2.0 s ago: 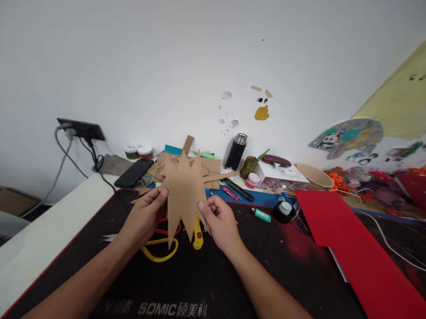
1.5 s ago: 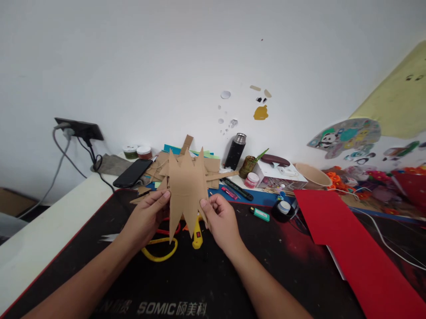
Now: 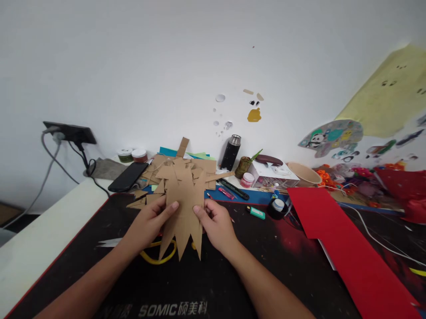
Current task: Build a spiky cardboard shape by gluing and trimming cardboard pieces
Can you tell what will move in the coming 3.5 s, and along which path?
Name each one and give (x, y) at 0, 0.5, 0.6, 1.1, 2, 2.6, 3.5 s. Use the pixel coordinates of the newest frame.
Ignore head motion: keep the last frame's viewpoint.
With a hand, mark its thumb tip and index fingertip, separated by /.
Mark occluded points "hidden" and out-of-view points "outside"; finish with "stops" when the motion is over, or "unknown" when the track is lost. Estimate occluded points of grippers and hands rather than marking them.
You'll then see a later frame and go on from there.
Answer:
spiky brown cardboard cutout: (184, 206) (183, 211) (183, 211) (189, 224) (183, 213) (197, 199) (209, 190)
left hand: (183, 204)/(184, 203) (183, 200)/(183, 205) (183, 201)/(183, 206) (188, 209)/(190, 212) (182, 201)/(183, 201) (188, 209)/(183, 221) (189, 216)/(178, 232)
right hand: (194, 206)/(198, 217) (208, 193)/(202, 207) (211, 191)/(204, 201) (214, 188)/(211, 206) (198, 201)/(199, 214) (209, 192)/(211, 207) (221, 185)/(221, 198)

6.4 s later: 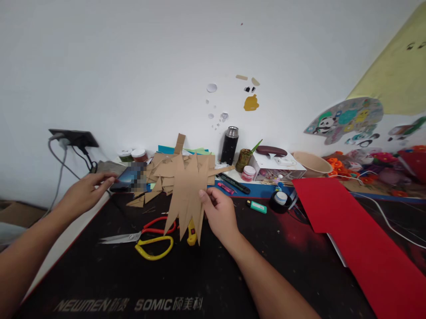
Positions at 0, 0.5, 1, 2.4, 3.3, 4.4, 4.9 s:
spiky brown cardboard cutout: (189, 193) (188, 193) (187, 196) (179, 199) (180, 199) (185, 192) (182, 197)
left hand: (115, 178)/(117, 179) (141, 166)/(137, 161) (179, 192)/(186, 194) (178, 197)/(181, 199) (179, 198)/(181, 202) (122, 173)/(127, 173) (138, 173)/(120, 167)
right hand: (201, 191)/(203, 204) (200, 190)/(203, 203) (199, 189)/(203, 203) (186, 200)/(181, 205) (182, 204)/(179, 208) (188, 196)/(181, 199) (183, 203)/(178, 204)

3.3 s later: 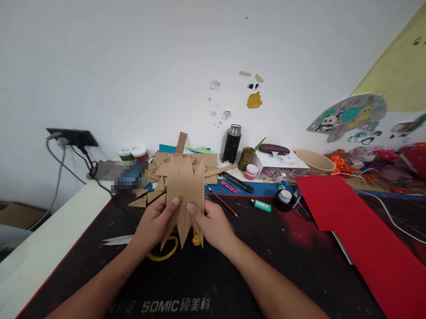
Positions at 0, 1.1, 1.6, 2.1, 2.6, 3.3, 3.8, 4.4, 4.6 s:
left hand: (184, 198)/(185, 201) (123, 173)/(128, 173) (139, 173)/(121, 167) (141, 177)/(127, 169) (137, 179)/(126, 172) (142, 176)/(126, 171) (174, 189)/(181, 194) (181, 201)/(183, 199) (181, 200)/(182, 200)
right hand: (187, 204)/(183, 207) (192, 196)/(185, 198) (188, 202)/(182, 204) (187, 205)/(181, 204) (186, 207)/(181, 207) (183, 211)/(180, 212) (186, 204)/(182, 206) (190, 200)/(188, 211) (191, 200)/(191, 213)

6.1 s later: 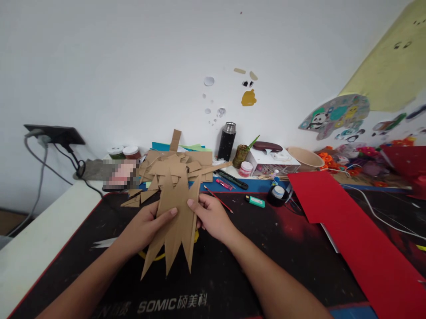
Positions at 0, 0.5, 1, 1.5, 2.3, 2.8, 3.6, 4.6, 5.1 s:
spiky brown cardboard cutout: (176, 217) (175, 219) (172, 222) (173, 221) (171, 213) (177, 211) (172, 206) (175, 203) (141, 188)
left hand: (182, 210)/(182, 211) (183, 210)/(183, 213) (182, 216)/(180, 215) (182, 216)/(183, 212) (179, 206)/(176, 206) (181, 207)/(177, 212) (174, 200)/(172, 202) (178, 203)/(175, 205) (145, 186)/(144, 184)
right hand: (184, 199)/(188, 209) (184, 200)/(187, 207) (184, 205)/(185, 210) (184, 205)/(183, 209) (182, 210)/(181, 212) (185, 211)/(186, 213) (183, 213)/(183, 215) (186, 212)/(187, 214) (180, 215)/(184, 212)

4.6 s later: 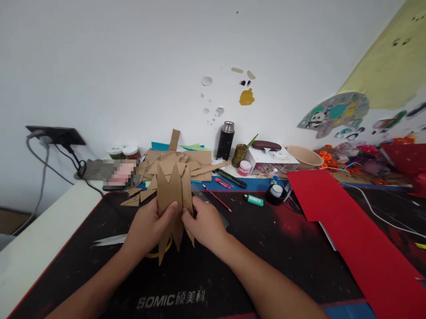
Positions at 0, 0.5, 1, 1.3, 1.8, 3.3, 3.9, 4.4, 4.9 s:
spiky brown cardboard cutout: (174, 202) (139, 187) (131, 186) (126, 185) (132, 185) (130, 185) (149, 191) (165, 205) (170, 206)
yellow hot glue gun: (194, 234) (194, 234) (187, 214) (188, 213) (190, 203) (185, 207) (185, 207) hidden hidden
left hand: (176, 201)/(174, 203) (144, 185)/(142, 183) (129, 182)/(130, 178) (124, 182)/(125, 178) (130, 183)/(132, 179) (126, 181)/(126, 179) (146, 187)/(146, 186) (168, 198)/(167, 197) (176, 202)/(173, 202)
right hand: (184, 211)/(186, 212) (178, 214)/(182, 211) (177, 232)/(185, 216) (190, 222)/(188, 213) (194, 210)/(194, 207) (171, 235)/(172, 223) (160, 254)/(160, 241) (185, 198)/(183, 211) (183, 205)/(193, 216)

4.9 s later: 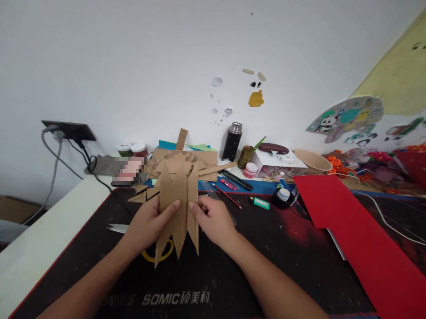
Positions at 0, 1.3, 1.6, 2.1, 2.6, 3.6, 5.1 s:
spiky brown cardboard cutout: (178, 205) (184, 208) (180, 216) (182, 222) (183, 221) (189, 217) (190, 205)
left hand: (184, 202)/(180, 201) (183, 198)/(181, 203) (175, 193)/(176, 196) (180, 206)/(179, 206) (181, 206)/(182, 205) (187, 216)/(188, 211) (183, 224)/(188, 210)
right hand: (190, 205)/(199, 216) (189, 204)/(183, 204) (184, 214)/(181, 217) (187, 211)/(183, 216) (186, 212)/(184, 214) (192, 205)/(188, 208) (191, 208)/(188, 205)

